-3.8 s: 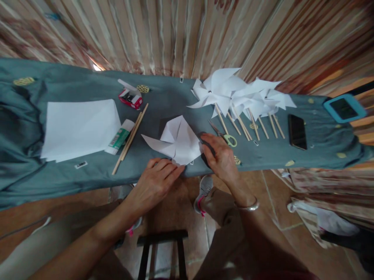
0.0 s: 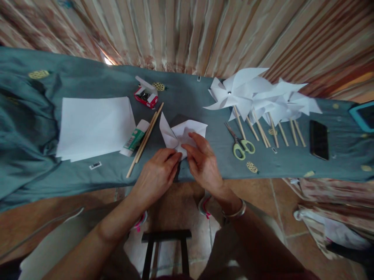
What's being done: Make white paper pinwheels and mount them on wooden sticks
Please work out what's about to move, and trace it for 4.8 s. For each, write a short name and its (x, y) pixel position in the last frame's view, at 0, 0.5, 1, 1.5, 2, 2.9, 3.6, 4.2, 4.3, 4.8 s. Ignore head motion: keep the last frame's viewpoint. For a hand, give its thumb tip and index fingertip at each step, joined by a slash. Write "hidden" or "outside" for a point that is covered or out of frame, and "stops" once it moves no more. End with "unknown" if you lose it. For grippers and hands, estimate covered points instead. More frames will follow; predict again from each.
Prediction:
white paper pinwheel: (179, 142) (178, 142) (177, 142) (177, 142) (177, 141) (182, 141) (184, 150) (192, 152) stops
left hand: (177, 163)/(182, 156) (177, 163)/(182, 156) (176, 163)/(181, 156) (176, 164)/(180, 158) (178, 164)/(180, 162) (175, 165)/(182, 152) (162, 156)/(173, 147) (195, 182)/(195, 172) (193, 181)/(195, 174) (188, 177)/(192, 173)
right hand: (191, 154)/(180, 148) (190, 155)/(177, 145) (188, 154)/(177, 148) (183, 152)/(175, 148) (179, 148)/(175, 151) (208, 136)/(204, 120) (210, 155)/(208, 147) (227, 158)/(221, 153) (224, 160)/(215, 155) (224, 160)/(213, 153)

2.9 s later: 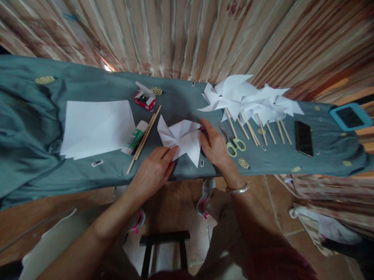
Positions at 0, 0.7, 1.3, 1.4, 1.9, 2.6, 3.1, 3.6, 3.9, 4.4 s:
white paper pinwheel: (178, 139) (180, 148) (188, 149) (187, 148) stops
left hand: (172, 161)/(179, 150) (160, 154)/(170, 146) (191, 177)/(191, 167) (188, 176)/(191, 169) (184, 173)/(188, 169) (181, 170)/(186, 167) (180, 174)/(194, 166) (184, 173)/(190, 167) stops
right hand: (201, 134)/(198, 121) (204, 151)/(202, 145) (219, 154)/(214, 149) (217, 155)/(208, 151) (216, 156)/(206, 149) (202, 164)/(198, 159) (194, 158)/(193, 152) (194, 160)/(188, 156) (194, 161)/(186, 157) (193, 161)/(185, 158)

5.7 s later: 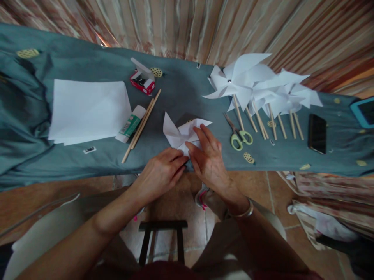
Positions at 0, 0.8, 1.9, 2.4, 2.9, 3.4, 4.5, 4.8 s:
left hand: (184, 166)/(188, 160) (183, 166)/(188, 161) (183, 163)/(187, 158) (164, 141)/(169, 137) (168, 130)/(172, 125) (167, 132)/(164, 114) (172, 138)/(162, 104) (173, 139)/(167, 108)
right hand: (192, 153)/(182, 145) (190, 151)/(184, 147) (189, 148)/(180, 144) (190, 147)/(182, 144) (196, 148)/(183, 141) (201, 146)/(188, 137) (197, 148)/(186, 139) (196, 147)/(186, 139)

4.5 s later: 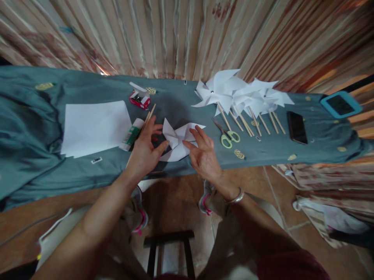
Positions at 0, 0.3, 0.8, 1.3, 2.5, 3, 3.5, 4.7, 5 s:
white paper pinwheel: (181, 141) (181, 141) (181, 140) (180, 139) (184, 141) (183, 140) (185, 142) (187, 155) (187, 153)
left hand: (169, 142)/(158, 115) (169, 144)/(162, 118) (184, 163)/(189, 157) (183, 163)/(188, 155) (183, 162)/(188, 153) (180, 155)/(178, 140) (170, 149)/(171, 143) (169, 133)/(187, 148) (185, 152)/(186, 155)
right hand: (192, 149)/(181, 143) (191, 149)/(181, 143) (184, 148)/(181, 148) (185, 147)/(180, 147) (189, 141)/(197, 126) (196, 140)/(198, 126) (201, 156)/(194, 148) (208, 170)/(202, 169) (206, 168)/(199, 170)

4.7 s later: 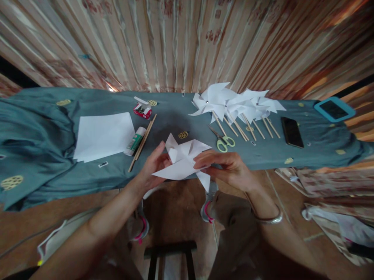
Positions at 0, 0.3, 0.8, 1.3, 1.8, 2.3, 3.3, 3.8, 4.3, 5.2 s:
white paper pinwheel: (183, 158) (183, 156) (186, 154) (186, 155) (185, 156) (185, 156) (180, 149) (179, 146) (153, 135) (41, 117)
left hand: (167, 139)/(184, 152) (181, 155)/(183, 158) (185, 157)/(185, 156) (187, 157)/(187, 153) (188, 157)/(188, 153) (190, 158)/(187, 148) (183, 151)/(182, 146) (180, 148)/(175, 146) (155, 136)/(148, 132) (50, 117)/(37, 111)
right hand: (201, 171)/(195, 169) (200, 169)/(193, 171) (193, 160)/(189, 162) (190, 160)/(183, 158) (187, 160)/(184, 151) (186, 160)/(185, 148) (191, 159)/(196, 136) (206, 135)/(202, 135) (173, 138)/(176, 142) (123, 99)/(126, 102)

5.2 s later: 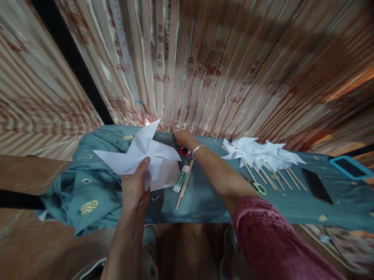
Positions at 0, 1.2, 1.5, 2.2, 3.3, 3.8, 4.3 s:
white paper pinwheel: (145, 157) (212, 168) (223, 171) (231, 176) (232, 180) stops
small metal thumbtack: hidden (233, 178) (245, 183) (235, 182) (237, 182) (235, 182) (233, 182)
left hand: (151, 158)/(143, 152) (216, 169)/(207, 163) (227, 172)/(220, 168) (235, 179)/(226, 173) (238, 184)/(230, 177) stops
right hand: (172, 138)/(175, 141) (237, 180)/(234, 177) (245, 185)/(244, 182) (237, 184)/(236, 184) (239, 184)/(237, 182) unknown

